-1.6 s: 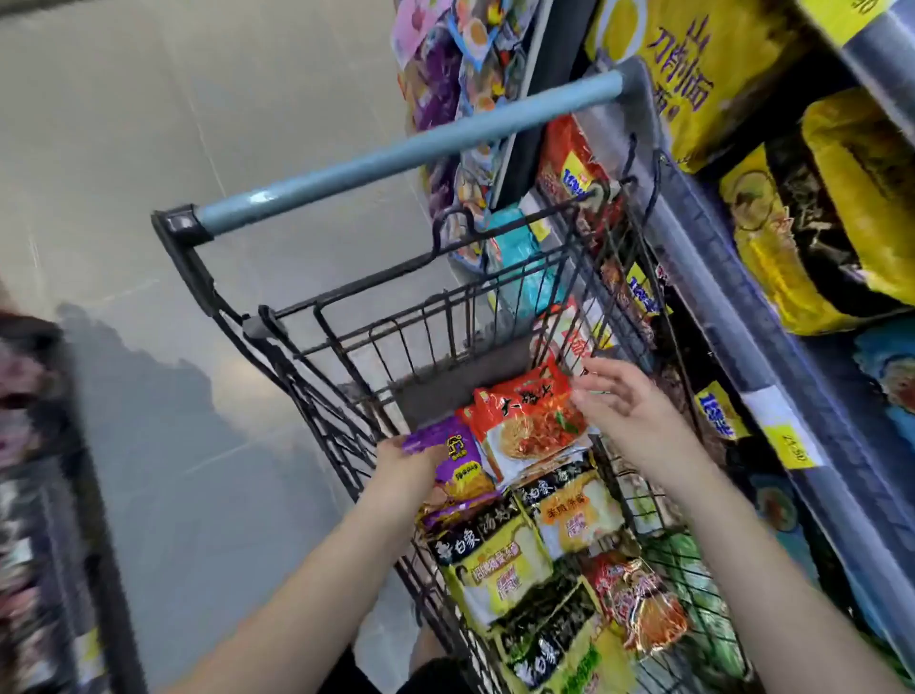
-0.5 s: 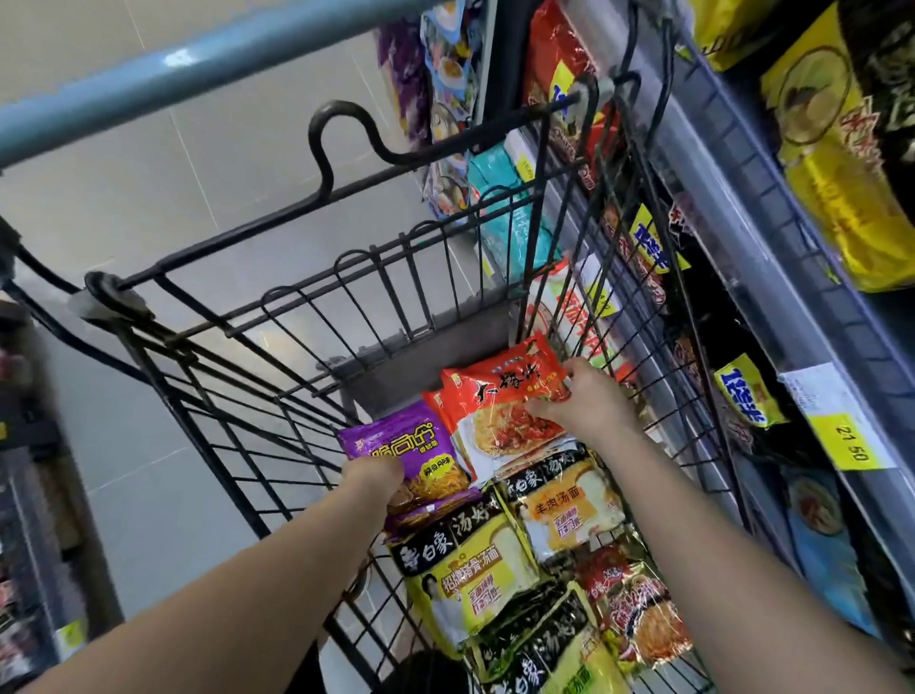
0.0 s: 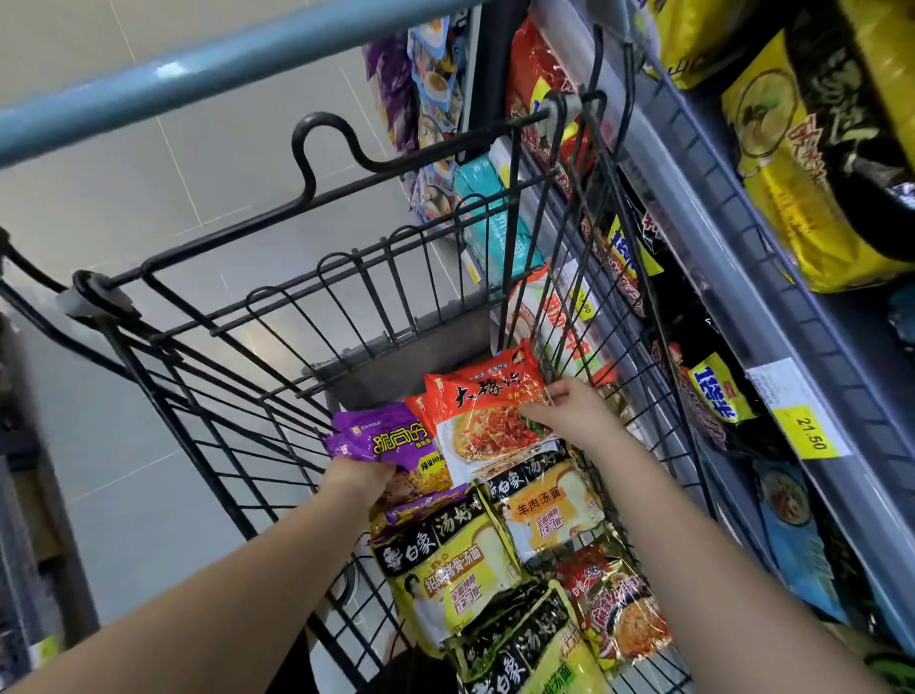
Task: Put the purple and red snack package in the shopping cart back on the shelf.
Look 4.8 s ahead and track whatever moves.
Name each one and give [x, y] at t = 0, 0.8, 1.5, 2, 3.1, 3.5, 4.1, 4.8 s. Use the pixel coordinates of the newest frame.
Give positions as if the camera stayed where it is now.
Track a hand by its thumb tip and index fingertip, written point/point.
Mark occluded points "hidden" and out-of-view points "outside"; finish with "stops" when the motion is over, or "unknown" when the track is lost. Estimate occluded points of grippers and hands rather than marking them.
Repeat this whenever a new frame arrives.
purple snack packet: [393, 454] [387, 437] [418, 307] hidden hidden hidden hidden hidden
red noodle snack packet: [489, 412] [529, 414] outside hidden hidden hidden hidden hidden
left hand: [396, 466]/[387, 466] [379, 448]/[371, 446] [309, 499]/[393, 298] unknown
right hand: [516, 405]/[545, 387] [550, 406]/[571, 389] outside unknown

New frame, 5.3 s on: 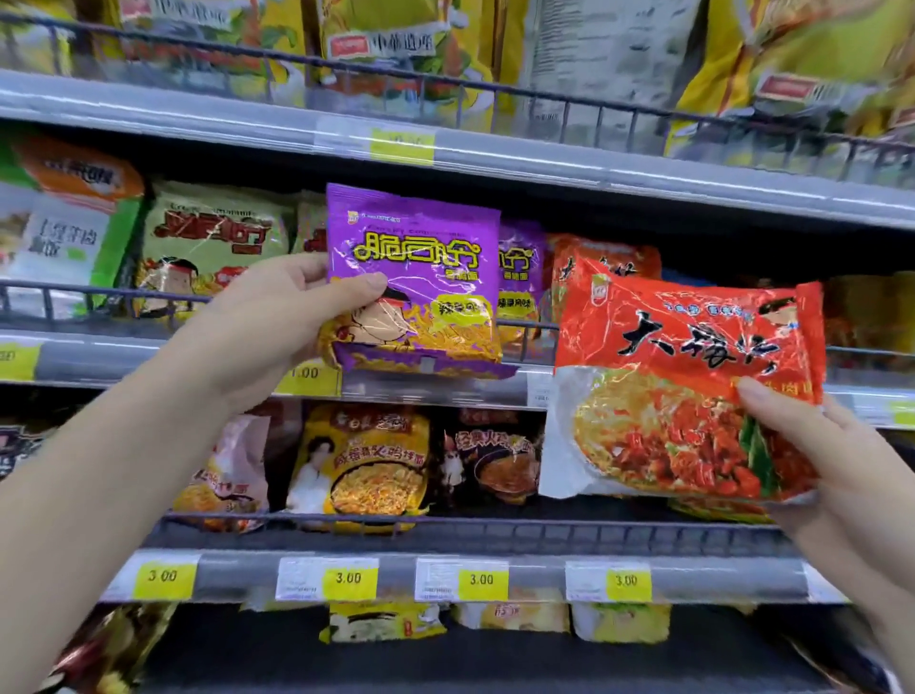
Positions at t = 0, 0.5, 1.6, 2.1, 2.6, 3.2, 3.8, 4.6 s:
purple snack packet: [415, 282] hidden hidden [448, 270] stops
red noodle snack packet: [685, 386] hidden hidden [801, 397] [909, 373] [911, 301] [840, 310] [837, 320]

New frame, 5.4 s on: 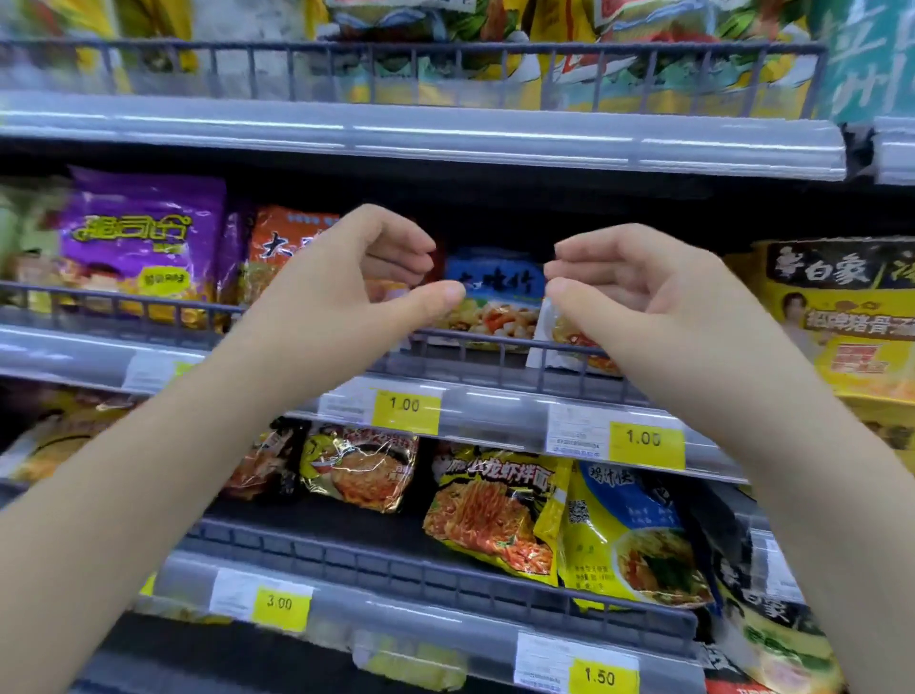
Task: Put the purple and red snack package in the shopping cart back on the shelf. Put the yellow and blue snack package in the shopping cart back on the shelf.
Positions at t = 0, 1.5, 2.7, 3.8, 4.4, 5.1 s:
right hand: [555, 277]/[549, 245] outside outside outside outside outside

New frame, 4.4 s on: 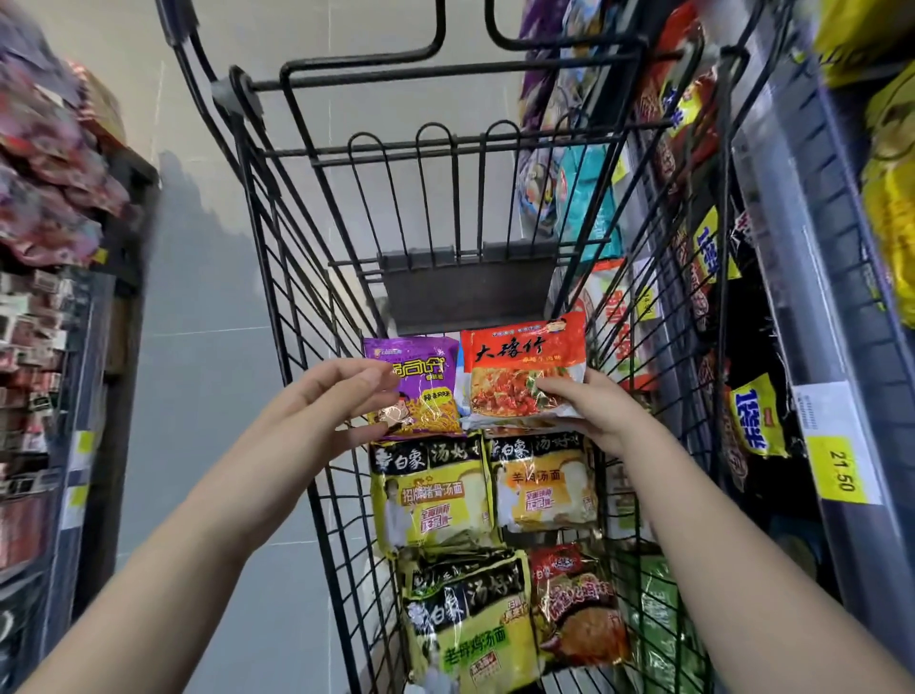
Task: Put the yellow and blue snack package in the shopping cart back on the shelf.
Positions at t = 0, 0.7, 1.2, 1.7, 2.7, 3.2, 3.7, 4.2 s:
purple snack packet: [415, 385] [414, 387] [415, 386] [416, 385] [419, 353] [334, 214] hidden hidden
red noodle snack packet: [523, 371] [567, 374] [596, 380] [617, 387] [644, 377] [730, 337] hidden hidden
left hand: [384, 376]/[390, 373] [405, 378]/[400, 386] unknown
right hand: [526, 376]/[539, 372] [598, 405]/[593, 377] [621, 430]/[624, 388] [663, 433]/[648, 392] [690, 423]/[672, 381] [834, 492]/[809, 345] unknown

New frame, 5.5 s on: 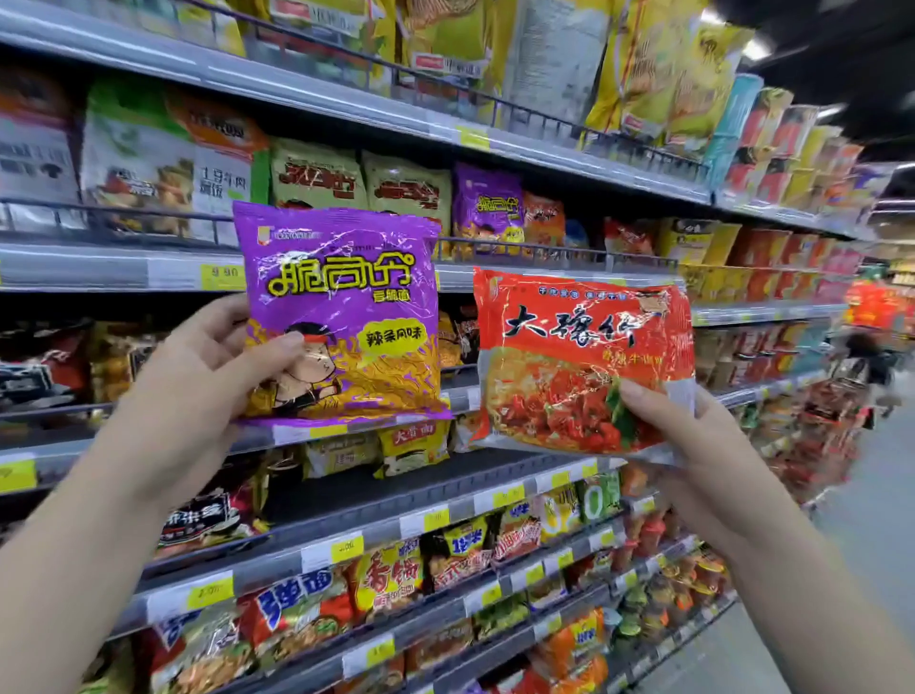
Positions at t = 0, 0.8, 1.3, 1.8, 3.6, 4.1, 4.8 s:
purple snack packet: [343, 316] [439, 247] [422, 207] hidden hidden [464, 208] [464, 208]
red noodle snack packet: [585, 363] [601, 282] [595, 266] hidden hidden [609, 268] [641, 240]
left hand: [305, 349]/[307, 304] [471, 258]/[456, 239] [489, 219]/[465, 205] unknown
right hand: [620, 398]/[635, 408] [629, 289]/[617, 272] [625, 276]/[630, 267] unknown

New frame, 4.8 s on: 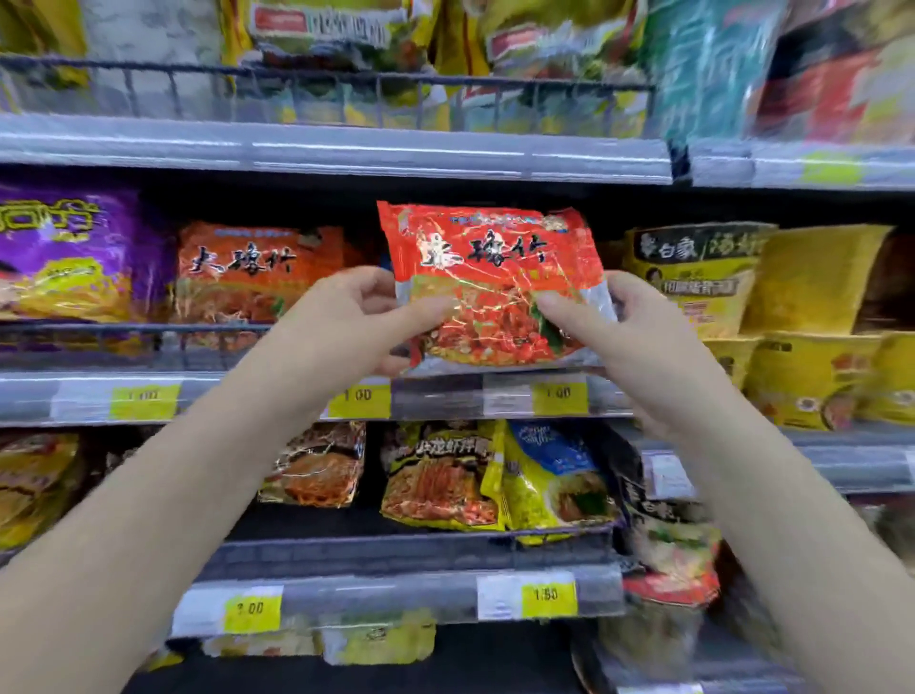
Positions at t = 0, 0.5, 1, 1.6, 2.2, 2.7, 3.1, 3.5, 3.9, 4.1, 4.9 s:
red noodle snack packet: [495, 288] [535, 257] [529, 288] [522, 290] [505, 287] [505, 287] hidden hidden hidden hidden hidden
left hand: [456, 300]/[434, 298] [494, 276]/[462, 270] [505, 329]/[474, 293] [484, 334]/[470, 315] [485, 290]/[452, 253] [44, 377]/outside unknown
right hand: [542, 292]/[549, 288] [561, 253]/[581, 256] [571, 305]/[609, 309] [564, 298]/[599, 309] [540, 282]/[540, 259] [174, 355]/[172, 315] unknown

